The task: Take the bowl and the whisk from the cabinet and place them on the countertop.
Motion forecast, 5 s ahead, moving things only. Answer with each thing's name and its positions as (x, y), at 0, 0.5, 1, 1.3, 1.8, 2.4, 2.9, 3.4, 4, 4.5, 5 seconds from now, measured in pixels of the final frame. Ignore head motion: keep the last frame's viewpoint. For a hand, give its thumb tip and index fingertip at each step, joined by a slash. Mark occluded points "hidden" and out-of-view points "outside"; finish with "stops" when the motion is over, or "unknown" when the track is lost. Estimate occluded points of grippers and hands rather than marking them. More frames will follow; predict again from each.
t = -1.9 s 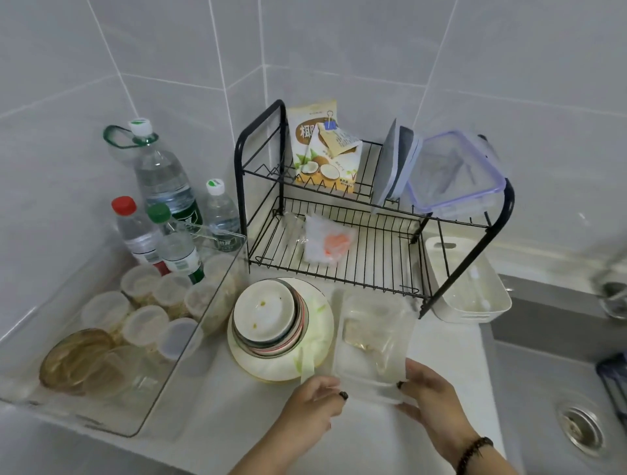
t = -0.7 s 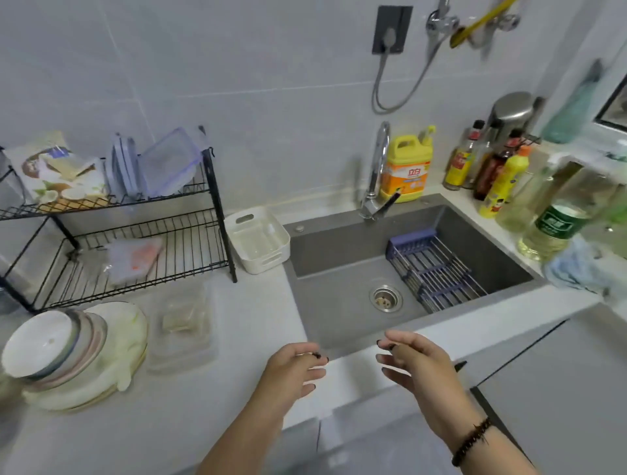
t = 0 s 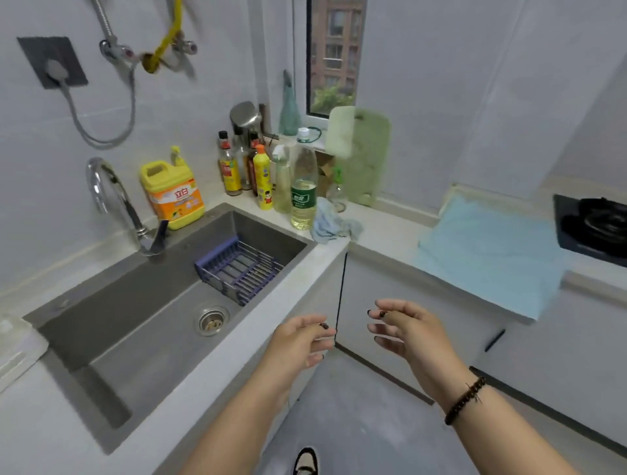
left hand: (321, 325)/(328, 317) (436, 269)/(442, 266) (553, 266)/(560, 265) outside outside outside outside outside unknown
right hand: (383, 315)/(375, 306) (490, 283)/(484, 274) (622, 286)/(618, 275) outside outside outside outside outside unknown

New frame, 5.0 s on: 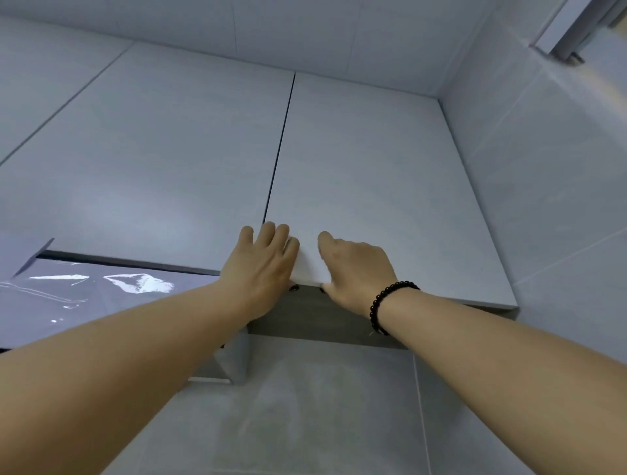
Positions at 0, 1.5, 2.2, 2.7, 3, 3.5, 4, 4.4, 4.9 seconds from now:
white cabinet door: (377, 186) (530, 62) (606, 103) (544, 148) stops
white bowl with green rim: hidden hidden (371, 272) (371, 272) (371, 272) (359, 275) (371, 260) (388, 231) (412, 279)
left hand: (277, 286)/(277, 249) outside (618, 184)/(582, 167) (381, 228)/(365, 217) (357, 246)/(340, 236) (353, 271)/(336, 272) (362, 237)/(346, 241) (379, 208)/(353, 205) (402, 261)/(348, 215)
right hand: (329, 270)/(327, 251) outside outside (441, 268)/(460, 230) (386, 256)/(391, 248) (361, 283)/(368, 292) (357, 253)/(377, 245) (378, 225)/(398, 212) (392, 282)/(419, 262)

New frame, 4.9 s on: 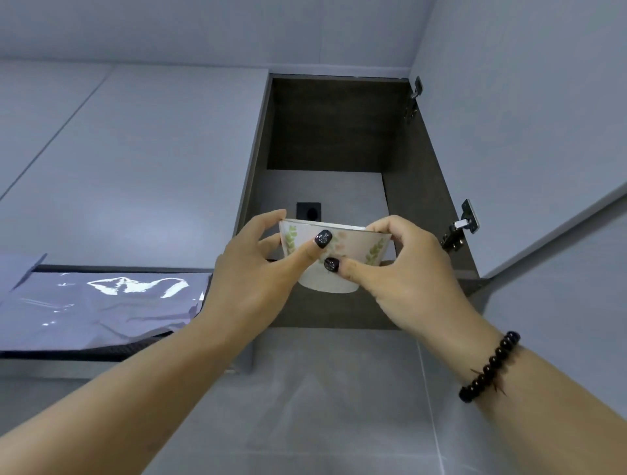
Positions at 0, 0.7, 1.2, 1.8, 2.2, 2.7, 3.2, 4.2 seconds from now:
white bowl with green rim: (334, 255) outside outside outside outside outside outside outside
left hand: (326, 239)/(291, 201) outside outside outside unknown
right hand: (329, 260)/(358, 239) outside outside outside unknown

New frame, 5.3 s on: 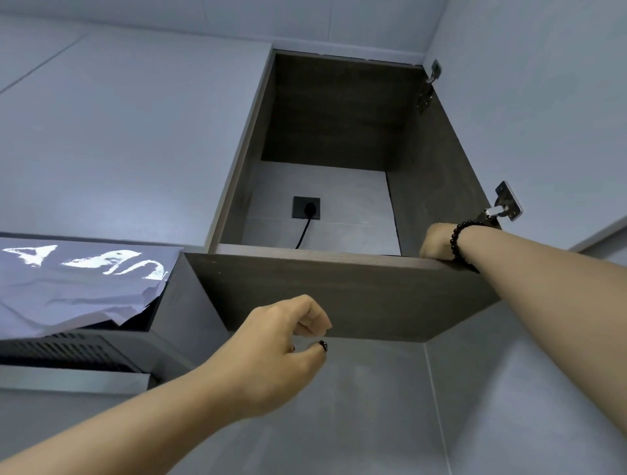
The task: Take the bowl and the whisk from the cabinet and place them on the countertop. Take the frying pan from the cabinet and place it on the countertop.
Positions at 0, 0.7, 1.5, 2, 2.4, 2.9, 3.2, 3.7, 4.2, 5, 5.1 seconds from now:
left hand: (327, 336)/(336, 325) (359, 275)/(395, 288) unknown
right hand: (428, 257)/(434, 261) (403, 304)/(391, 322) unknown

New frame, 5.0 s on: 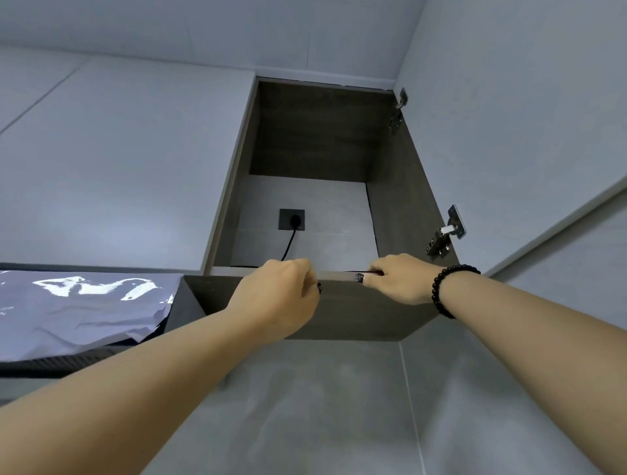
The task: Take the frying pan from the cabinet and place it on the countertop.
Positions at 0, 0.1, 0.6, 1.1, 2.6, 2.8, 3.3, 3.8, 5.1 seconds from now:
white cabinet door: (519, 118) (519, 118) (519, 118) (519, 118) outside outside outside (316, 101) (211, 132)
flat black frying pan: (366, 272) (366, 272) (338, 258) (349, 271) outside hidden hidden hidden hidden
left hand: (313, 282)/(311, 287) (310, 287)/(308, 292) (308, 253)/(321, 283) (343, 265)/(359, 268) outside unknown
right hand: (360, 274)/(378, 287) (358, 275)/(376, 285) (387, 248)/(387, 251) (408, 270)/(402, 273) outside outside (341, 201)/(386, 90) (221, 300)/(265, 215) unknown

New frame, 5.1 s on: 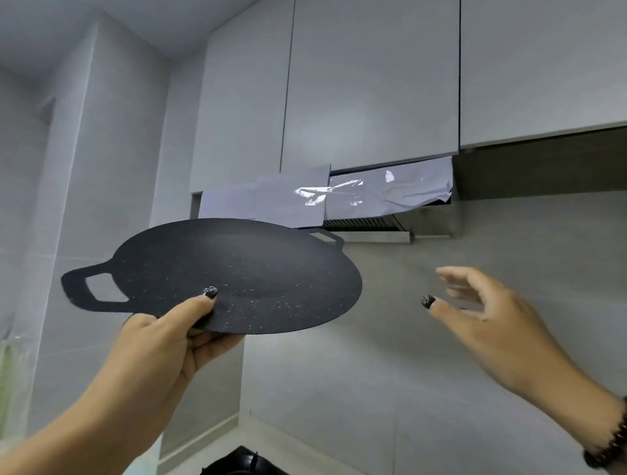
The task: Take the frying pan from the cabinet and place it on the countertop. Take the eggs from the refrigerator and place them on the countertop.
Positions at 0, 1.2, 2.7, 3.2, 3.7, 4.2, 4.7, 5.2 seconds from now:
flat black frying pan: (233, 276) outside outside outside outside outside outside hidden
left hand: (212, 297)/(237, 311) outside outside outside outside outside unknown
right hand: (425, 300)/(429, 269) outside outside outside outside outside unknown

